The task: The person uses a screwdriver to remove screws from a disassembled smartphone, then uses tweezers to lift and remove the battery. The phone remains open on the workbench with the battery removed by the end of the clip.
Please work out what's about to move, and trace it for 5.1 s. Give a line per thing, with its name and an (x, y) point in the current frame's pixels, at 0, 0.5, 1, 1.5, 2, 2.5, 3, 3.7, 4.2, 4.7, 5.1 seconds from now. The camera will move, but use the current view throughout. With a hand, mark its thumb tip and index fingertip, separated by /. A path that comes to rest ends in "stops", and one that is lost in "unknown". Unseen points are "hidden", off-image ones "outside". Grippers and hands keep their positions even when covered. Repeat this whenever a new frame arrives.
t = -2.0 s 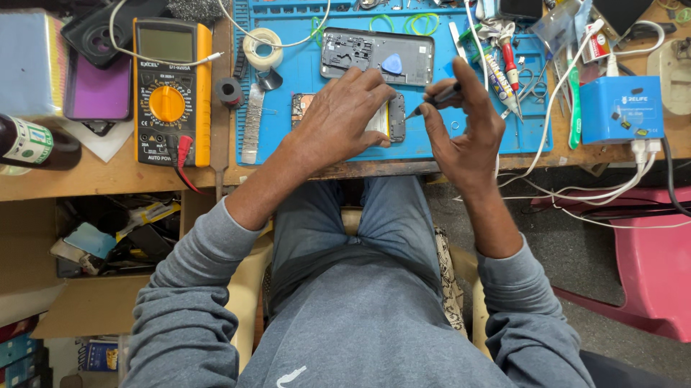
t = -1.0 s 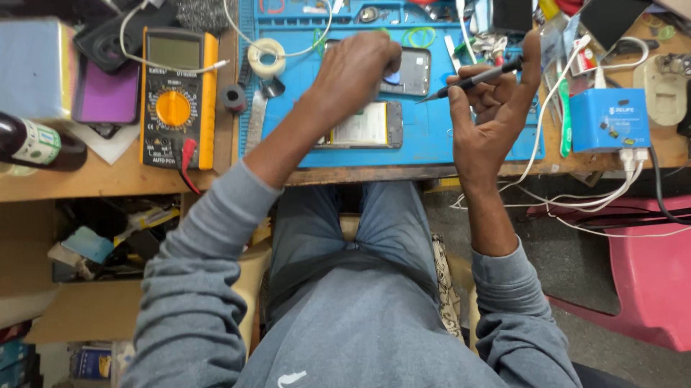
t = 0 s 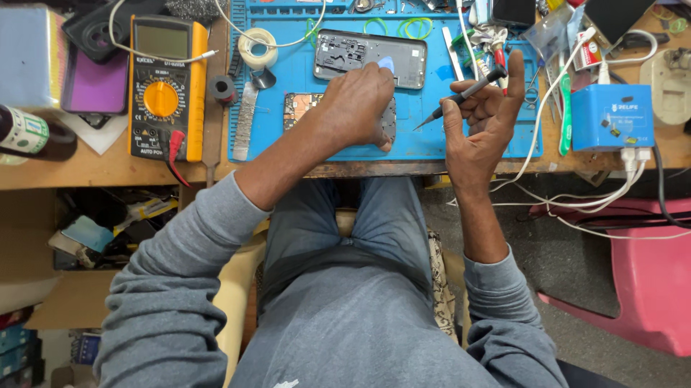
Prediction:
black and silver precision screwdriver: (462, 97) (463, 100) (534, 81) (518, 92) stops
silver tweezers: (452, 55) (452, 55) (452, 55) (454, 55) (520, 57) (487, 77) (485, 53) (493, 52) (449, 32) (414, 16) (459, 59)
small black phone speaker module: (390, 121) (390, 121) (390, 121) (390, 121) (390, 121) (390, 121) (390, 121) (390, 121) (399, 125) (400, 87) (401, 59)
left hand: (384, 151)/(380, 91) (374, 146)/(373, 101) (354, 151)/(354, 93) (369, 150)/(379, 85) (374, 148)/(384, 86) (375, 151)/(384, 85) (375, 150)/(384, 88) (372, 148)/(396, 85) (371, 147)/(391, 90) (372, 144)/(368, 82) (371, 148)/(365, 99)
right hand: (447, 100)/(517, 65) (441, 99)/(511, 63) (512, 106)/(539, 59) (453, 102)/(457, 77) (500, 78)/(524, 33) (434, 91)/(448, 79) (444, 75)/(450, 65) (446, 75)/(457, 60) (415, 114)/(423, 115) (417, 44)/(428, 41) (444, 53)/(444, 52)

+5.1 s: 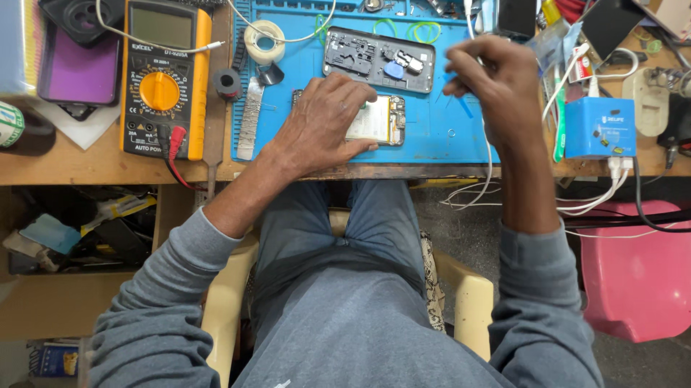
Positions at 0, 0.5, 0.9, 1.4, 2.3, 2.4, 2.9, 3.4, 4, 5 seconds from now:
opened smartphone with exposed battery: (351, 117) (351, 117) (351, 117) (351, 117) (351, 117) (351, 117) (351, 117) (351, 117) (351, 117) (360, 89)
silver tweezers: (468, 66) (525, 126) (518, 131) (513, 128) (505, 130) (505, 130) (504, 131) (504, 131) (509, 128) (479, 121)
left hand: (374, 150)/(370, 99) (388, 94)/(391, 98) (374, 104)/(390, 106) (382, 106)/(384, 110) (380, 109)/(382, 108) (381, 109)/(383, 107) (386, 100)/(384, 104) (375, 108)/(399, 103) (352, 64)/(383, 38) (315, 101)/(306, 12)
right hand: (452, 58)/(451, 57) (481, 116)/(484, 108) (468, 119)/(473, 111) (465, 118)/(470, 110) (458, 120)/(467, 111) (458, 120)/(466, 112) (455, 121)/(464, 112) (454, 121)/(463, 112) (459, 115)/(466, 108) (400, 99)/(395, 83)

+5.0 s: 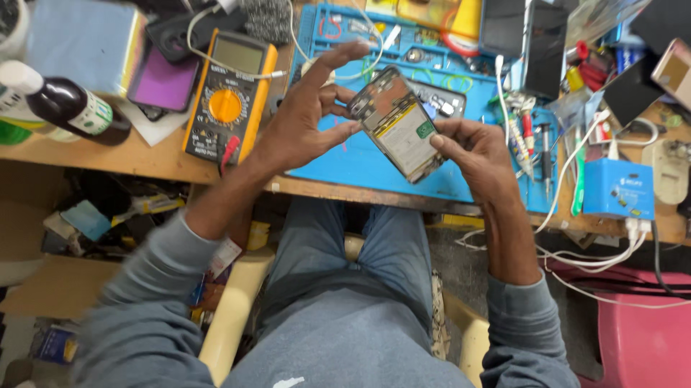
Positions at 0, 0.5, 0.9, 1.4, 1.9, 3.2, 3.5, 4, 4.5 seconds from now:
opened smartphone with exposed battery: (397, 125) (363, 122) (368, 124) (368, 125) (370, 128) (351, 266) (375, 308) (371, 313) (268, 186)
silver tweezers: (501, 167) (487, 162) stops
left hand: (355, 130)/(359, 57) (322, 111)/(389, 98) (326, 112)/(394, 102) (329, 114)/(392, 103) (339, 124)/(393, 119) (341, 290)/(367, 254) (353, 338)/(387, 285) (341, 340)/(385, 298) (194, 180)/(278, 143)
right hand: (429, 138)/(425, 124) (384, 141)/(388, 126) (396, 131)/(397, 125) (387, 136)/(398, 126) (399, 139)/(404, 141) (354, 278)/(362, 271) (378, 305)/(385, 298) (380, 314)/(382, 305) (313, 135)/(289, 125)

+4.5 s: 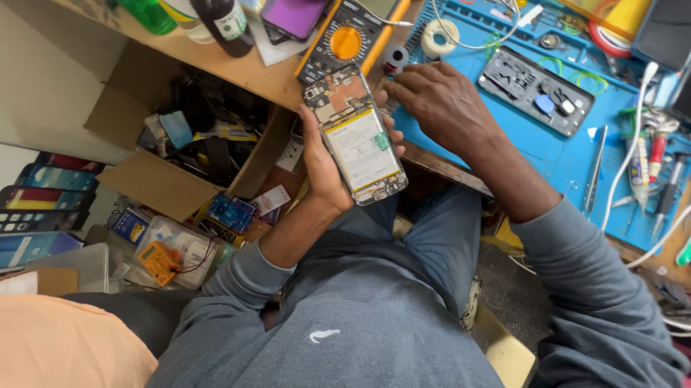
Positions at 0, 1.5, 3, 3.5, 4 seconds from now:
opened smartphone with exposed battery: (355, 135) (439, 95) (448, 104) stops
flat metal pry tool with wrapped handle: hidden (512, 142) (500, 161) (529, 141) (520, 144)
left hand: (294, 107)/(379, 95) (394, 63)/(468, 59) (408, 70)/(475, 82) (409, 62)/(477, 81) (411, 60)/(483, 79)
right hand: (412, 98)/(393, 81) (484, 131)/(496, 120) (483, 141)/(493, 135) (491, 138)/(497, 132) (492, 142)/(496, 136)

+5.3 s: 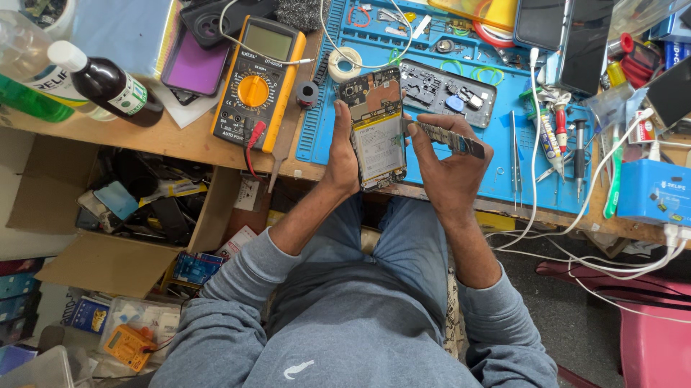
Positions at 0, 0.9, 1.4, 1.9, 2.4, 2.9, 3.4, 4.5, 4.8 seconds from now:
opened smartphone with exposed battery: (376, 128) (376, 134) (372, 130) (387, 108) (390, 133) (392, 127) (391, 128) stops
flat metal pry tool with wrapped handle: (448, 138) (454, 135) (485, 140) (482, 140) (507, 105) (466, 151) (451, 152) (473, 135) (459, 150)
left hand: (333, 103)/(395, 94) (333, 99)/(398, 96) (325, 91)/(400, 92) (288, 125)/(366, 77) (399, 126)/(399, 98) (401, 121)/(396, 95) (401, 123)/(393, 94) (395, 120)/(398, 98) (395, 121)/(394, 97)
right hand: (413, 127)/(419, 118) (420, 134)/(427, 127) (444, 129)/(456, 122) (448, 141)/(457, 128) (460, 95)/(471, 86) (431, 141)/(437, 134) (425, 141)/(432, 131) (437, 134)/(438, 126) (429, 137)/(436, 125)

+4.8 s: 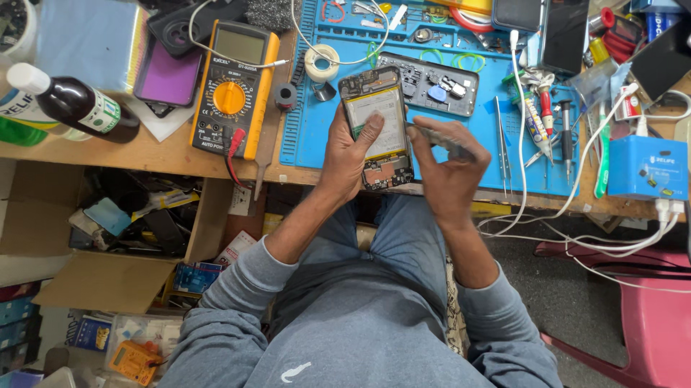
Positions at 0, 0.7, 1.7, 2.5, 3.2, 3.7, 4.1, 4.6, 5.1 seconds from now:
opened smartphone with exposed battery: (377, 128) (380, 130) (381, 140) (382, 141) (376, 133) (375, 134) (377, 139) (355, 124) (387, 133)
flat metal pry tool with wrapped handle: (445, 141) (445, 134) (455, 116) (457, 117) (449, 156) (453, 145) (443, 143) (482, 136) (445, 130)
left hand: (378, 116)/(376, 92) (379, 120)/(375, 96) (379, 127)/(383, 104) (382, 130)/(387, 109) (373, 118)/(374, 98) (367, 115)/(374, 97) (369, 117)/(378, 100) (344, 103)/(351, 84) (367, 115)/(366, 96)
right hand: (414, 130)/(420, 118) (412, 123)/(421, 111) (430, 119)/(428, 111) (431, 119)/(432, 110) (413, 142)/(419, 133) (415, 142)/(418, 134) (422, 143)/(421, 137) (442, 141)/(469, 112) (417, 179)/(445, 125)

